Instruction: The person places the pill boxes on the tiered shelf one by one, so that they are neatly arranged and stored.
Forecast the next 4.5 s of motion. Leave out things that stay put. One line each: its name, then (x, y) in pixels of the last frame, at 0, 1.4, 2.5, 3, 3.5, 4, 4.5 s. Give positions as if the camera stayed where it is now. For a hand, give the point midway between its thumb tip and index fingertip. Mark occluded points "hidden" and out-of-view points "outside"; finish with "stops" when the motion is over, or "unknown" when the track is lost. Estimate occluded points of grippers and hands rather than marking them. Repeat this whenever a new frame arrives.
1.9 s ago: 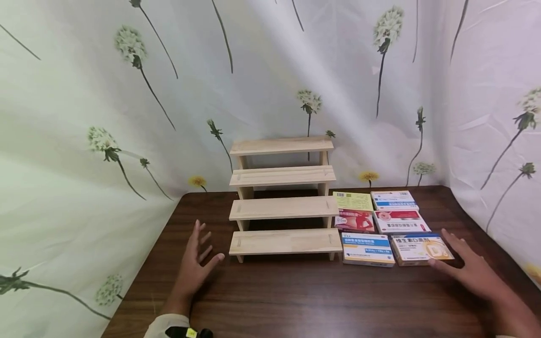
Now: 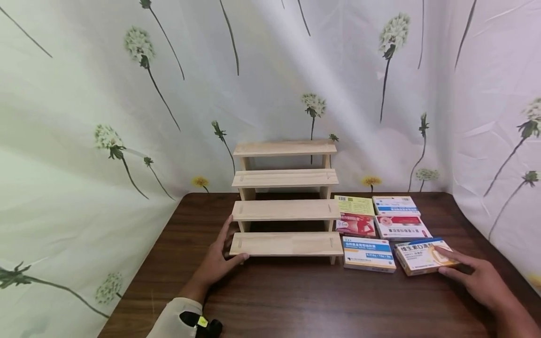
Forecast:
orange and white pill box: (427, 255) (413, 212) (376, 159) (363, 145) (333, 142) (303, 142) (279, 141)
right hand: (426, 254) (413, 213) (374, 160) (361, 145) (331, 142) (301, 142) (276, 141)

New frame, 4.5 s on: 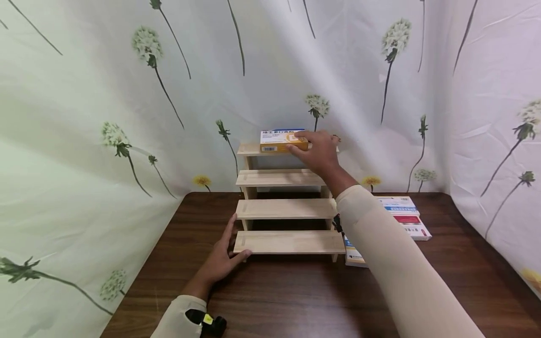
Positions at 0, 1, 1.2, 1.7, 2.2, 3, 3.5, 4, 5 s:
orange and white pill box: (283, 141) (265, 145) stops
right hand: (280, 141) (263, 144) (264, 142) (270, 140) (284, 146) (314, 156) (335, 168) (350, 175) (382, 201)

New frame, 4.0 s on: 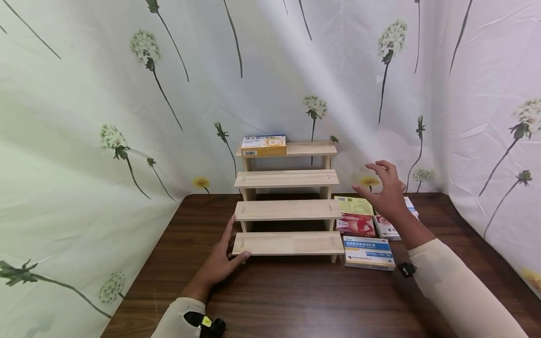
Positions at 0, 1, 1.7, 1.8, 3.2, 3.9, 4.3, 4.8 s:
red and white pill box: (389, 228) (389, 228) (397, 226) (396, 226) (398, 227) (399, 230) stops
right hand: (349, 176) (380, 201) (392, 221) (393, 222) (396, 228) (398, 232) stops

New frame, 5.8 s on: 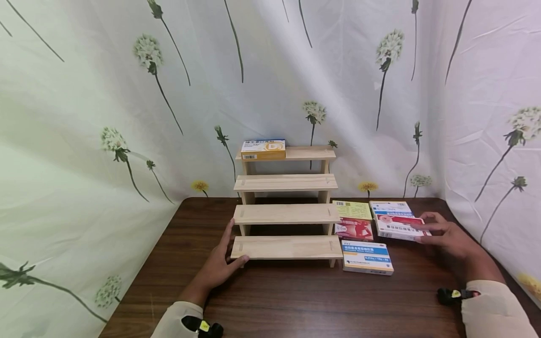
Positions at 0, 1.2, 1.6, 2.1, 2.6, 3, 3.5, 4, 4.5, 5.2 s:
red and white pill box: (402, 228) (395, 197) (391, 183) (382, 168) (373, 158) (362, 150) (342, 148) (325, 150) (317, 149) (314, 150)
right hand: (402, 231) (394, 202) (391, 187) (383, 171) (376, 162) (364, 154) (344, 151) (327, 153) (319, 152) (314, 151)

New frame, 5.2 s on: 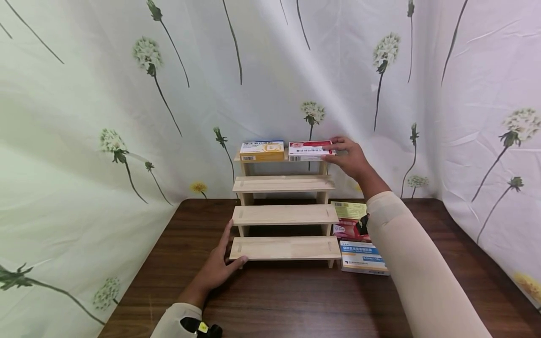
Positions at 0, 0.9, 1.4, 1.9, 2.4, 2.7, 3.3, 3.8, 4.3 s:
right hand: (313, 152) (320, 153) (333, 157) (347, 166) (360, 179) (367, 184) (381, 195) (387, 196) (390, 203)

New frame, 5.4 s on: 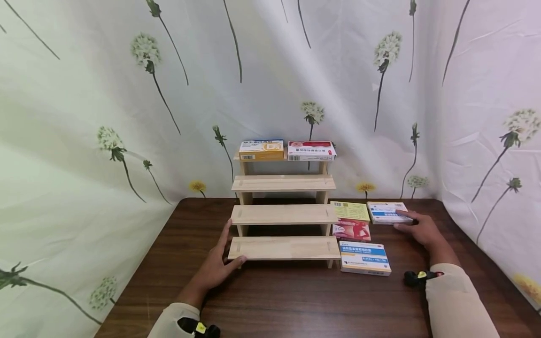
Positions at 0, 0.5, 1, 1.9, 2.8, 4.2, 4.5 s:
white pill box with blue stripe: (390, 213) (390, 213) (391, 213) (394, 211) (392, 202) (387, 182) (382, 180)
right hand: (385, 217) (386, 218) (389, 217) (393, 214) (391, 205) (385, 186) (382, 183)

